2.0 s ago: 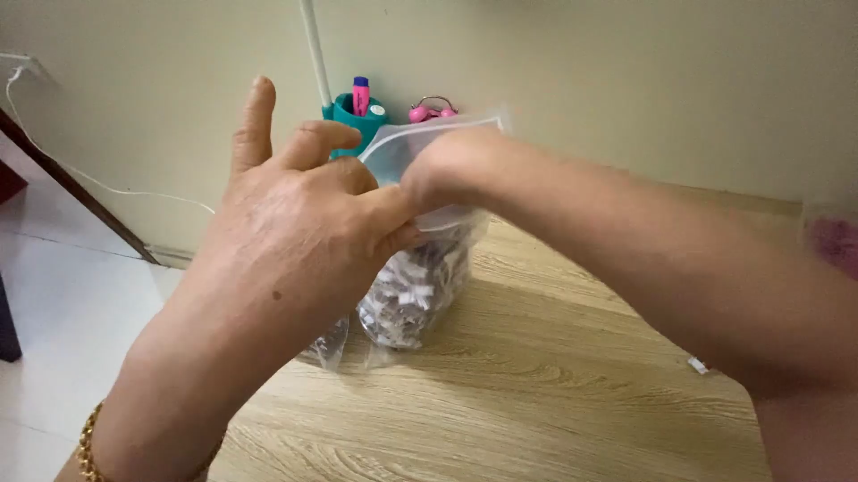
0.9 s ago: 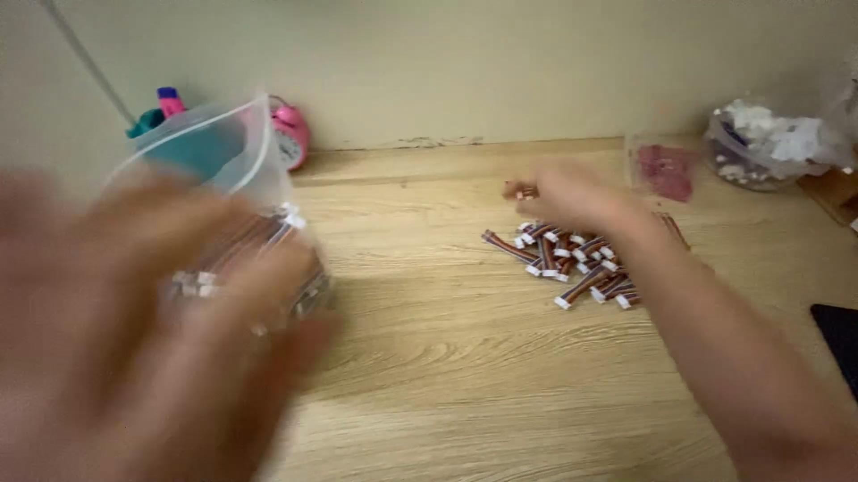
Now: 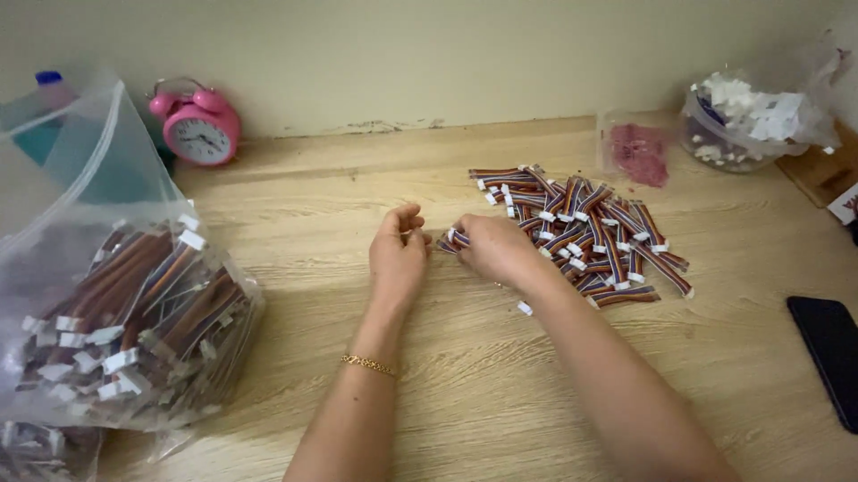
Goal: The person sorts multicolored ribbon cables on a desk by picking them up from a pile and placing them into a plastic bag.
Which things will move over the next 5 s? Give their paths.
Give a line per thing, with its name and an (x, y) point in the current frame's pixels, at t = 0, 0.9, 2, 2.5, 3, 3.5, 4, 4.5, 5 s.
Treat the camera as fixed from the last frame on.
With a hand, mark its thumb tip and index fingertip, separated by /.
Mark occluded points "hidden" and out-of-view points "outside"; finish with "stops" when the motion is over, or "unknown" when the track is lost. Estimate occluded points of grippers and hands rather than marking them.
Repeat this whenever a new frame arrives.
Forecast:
bunch of multicolored ribbon cables: (453, 240) (403, 242) (406, 245) (404, 248) (406, 247) (409, 247) (420, 240) (405, 243) (420, 244)
left hand: (415, 234)/(418, 210) (385, 211)/(403, 210) (394, 212)/(404, 220) (410, 209)/(419, 206) (412, 210)/(422, 207) (419, 213)/(427, 208) (425, 221)/(432, 223) (410, 206)/(417, 227) (444, 209)/(444, 207)
right hand: (463, 259)/(458, 238) (490, 274)/(458, 264) (545, 271)/(524, 266) (537, 223)/(520, 213) (519, 234)/(511, 226) (500, 234)/(486, 227) (448, 243)/(432, 199) (482, 246)/(484, 234) (443, 242)/(436, 227)

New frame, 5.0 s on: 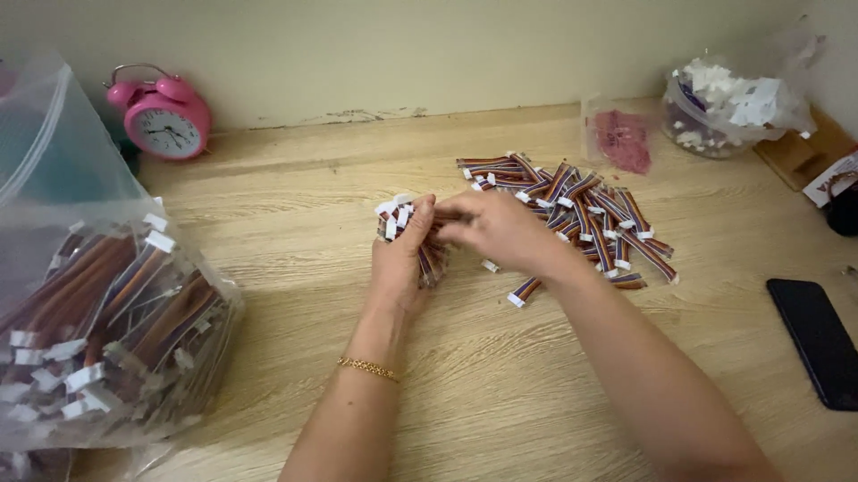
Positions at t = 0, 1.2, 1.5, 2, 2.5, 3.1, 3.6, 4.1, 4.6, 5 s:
clear zip bag of ribbon cables: (101, 295) (101, 295) (101, 295) (101, 295) (101, 295) (101, 295) (101, 295) (162, 292) (172, 282) (137, 292)
bunch of multicolored ribbon cables: (413, 238) (417, 235) (399, 237) (398, 238) (397, 238) (396, 225) (4, 59) outside (27, 304) hidden
left hand: (437, 201)/(436, 199) (424, 202)/(430, 197) (400, 198)/(407, 208) (400, 199)/(402, 213) (400, 198)/(401, 216) (414, 194)/(427, 205) unknown
right hand: (436, 235)/(429, 220) (447, 228)/(438, 229) (512, 203)/(501, 194) (507, 227)/(497, 213) (502, 228)/(497, 215) (410, 249)/(402, 254) outside outside outside/(10, 277) outside

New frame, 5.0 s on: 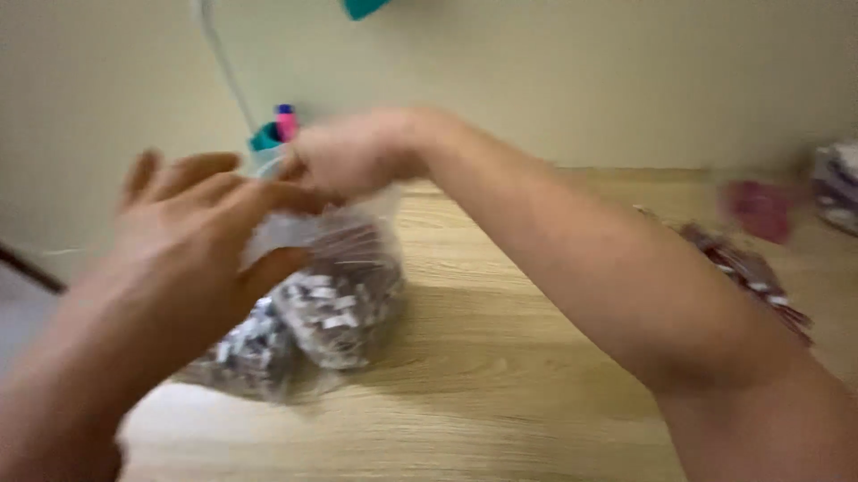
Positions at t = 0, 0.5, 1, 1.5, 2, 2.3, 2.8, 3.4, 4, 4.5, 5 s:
clear zip bag of ribbon cables: (338, 265) (318, 257) stops
bunch of multicolored ribbon cables: hidden hidden hidden (606, 204) (569, 218) (540, 234) (543, 239) (546, 238) (573, 235) (541, 237) (534, 237)
left hand: (313, 262)/(318, 201) (611, 260)/(617, 205) (572, 228)/(564, 214) (562, 230)/(557, 217) (580, 218)/(573, 210) (528, 219)/(537, 220) (534, 217)/(545, 219) (561, 217)/(559, 223) (590, 217)/(587, 215) (528, 212)/(544, 217) (536, 207)/(542, 217)
right hand: (293, 204)/(308, 221) (636, 193)/(615, 190) (640, 231)/(646, 228) (604, 215)/(603, 209) (576, 239)/(570, 219) (643, 222)/(649, 219) (649, 233)/(653, 229) (623, 233)/(626, 230) (588, 241)/(578, 235) (618, 259)/(632, 255) (611, 281)/(624, 273)

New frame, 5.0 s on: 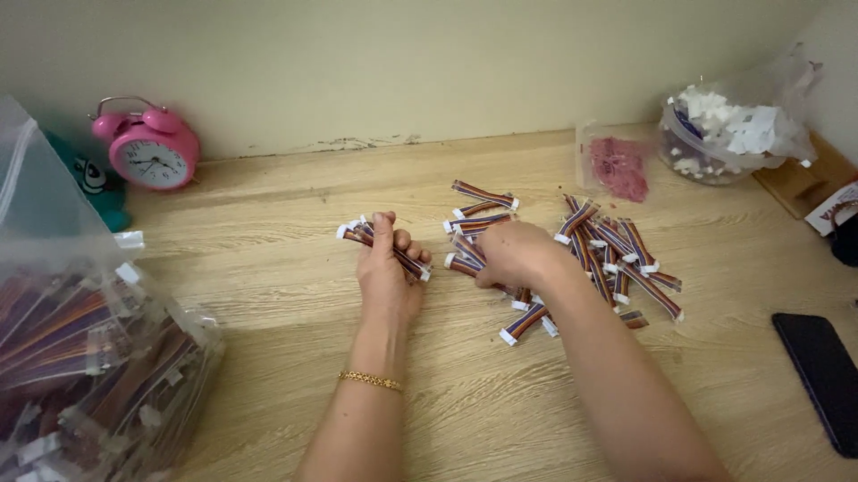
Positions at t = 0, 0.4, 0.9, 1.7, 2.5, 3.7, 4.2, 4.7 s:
bunch of multicolored ribbon cables: (383, 246) (415, 244) (404, 246) (397, 244) (431, 240) (398, 245) (419, 229) (320, 249)
left hand: (378, 209)/(390, 218) (446, 220)/(440, 224) (391, 213)/(412, 221) (409, 213)/(408, 227) (457, 220)/(450, 233) (409, 215)/(404, 219) (426, 210)/(416, 202) (386, 339)/(341, 243)
right hand: (479, 284)/(494, 270) (445, 236)/(454, 244) (486, 261)/(506, 254) (497, 259)/(506, 254) (464, 246)/(467, 243) (495, 244)/(499, 239) (438, 227)/(448, 227) (356, 291)/(356, 298)

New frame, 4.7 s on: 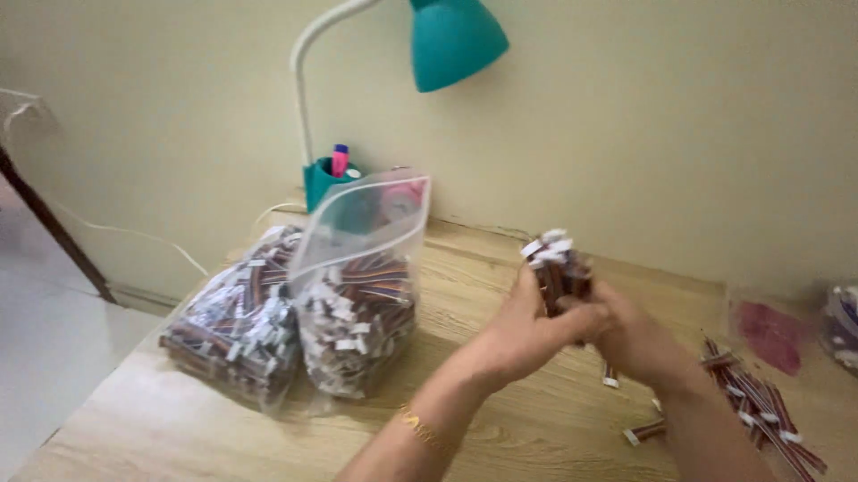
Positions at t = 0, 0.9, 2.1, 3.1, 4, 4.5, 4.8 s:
clear zip bag of ribbon cables: (359, 288) (365, 299) (377, 266) stops
bunch of multicolored ribbon cables: (560, 274) (366, 204) hidden hidden hidden hidden hidden
bunch of multicolored ribbon cables: hidden hidden (646, 311) (615, 302) (544, 311) (563, 314) (559, 316)
left hand: (610, 323)/(572, 276) (328, 288)/(292, 273) unknown
right hand: (567, 309)/(556, 317) (388, 231)/(348, 214) (645, 239)/(636, 235) (623, 323)/(620, 320) (623, 338)/(626, 341) (596, 329)/(594, 335) (599, 357)/(619, 358)

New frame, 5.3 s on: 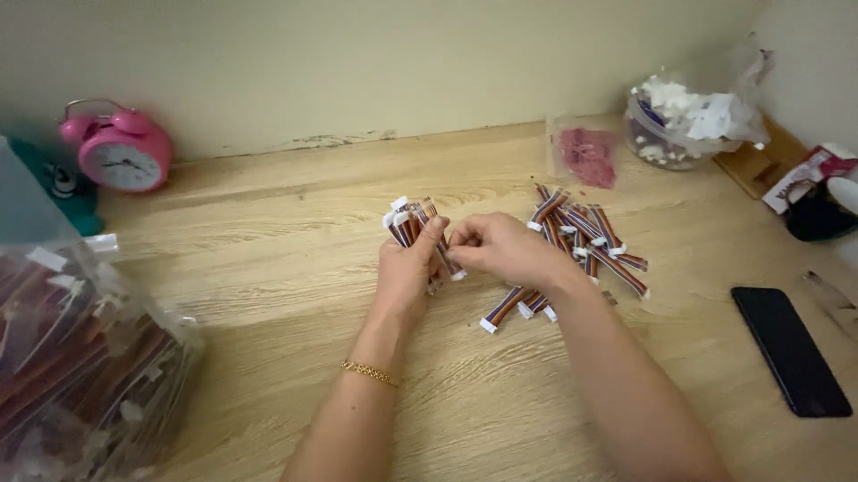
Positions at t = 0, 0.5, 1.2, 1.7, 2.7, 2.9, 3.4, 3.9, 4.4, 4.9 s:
bunch of multicolored ribbon cables: (420, 237) (417, 241) (423, 242) (412, 244) (463, 248) (437, 244) (420, 242) (417, 243) (416, 243) (426, 245)
left hand: (440, 216)/(439, 236) (440, 219)/(442, 227) (426, 220)/(437, 223) (416, 219)/(427, 222) (493, 253)/(484, 249) (455, 227)/(464, 223) (432, 219)/(437, 227) (427, 213)/(433, 225) (432, 213)/(432, 233) (423, 210)/(443, 227)
right hand: (456, 257)/(456, 248) (495, 280)/(485, 275) (565, 263)/(552, 248) (600, 332)/(595, 322) (496, 265)/(491, 257) (493, 274)/(487, 253) (572, 276)/(552, 261) (552, 270)/(540, 266) (544, 327)/(538, 324) (467, 237)/(468, 247)

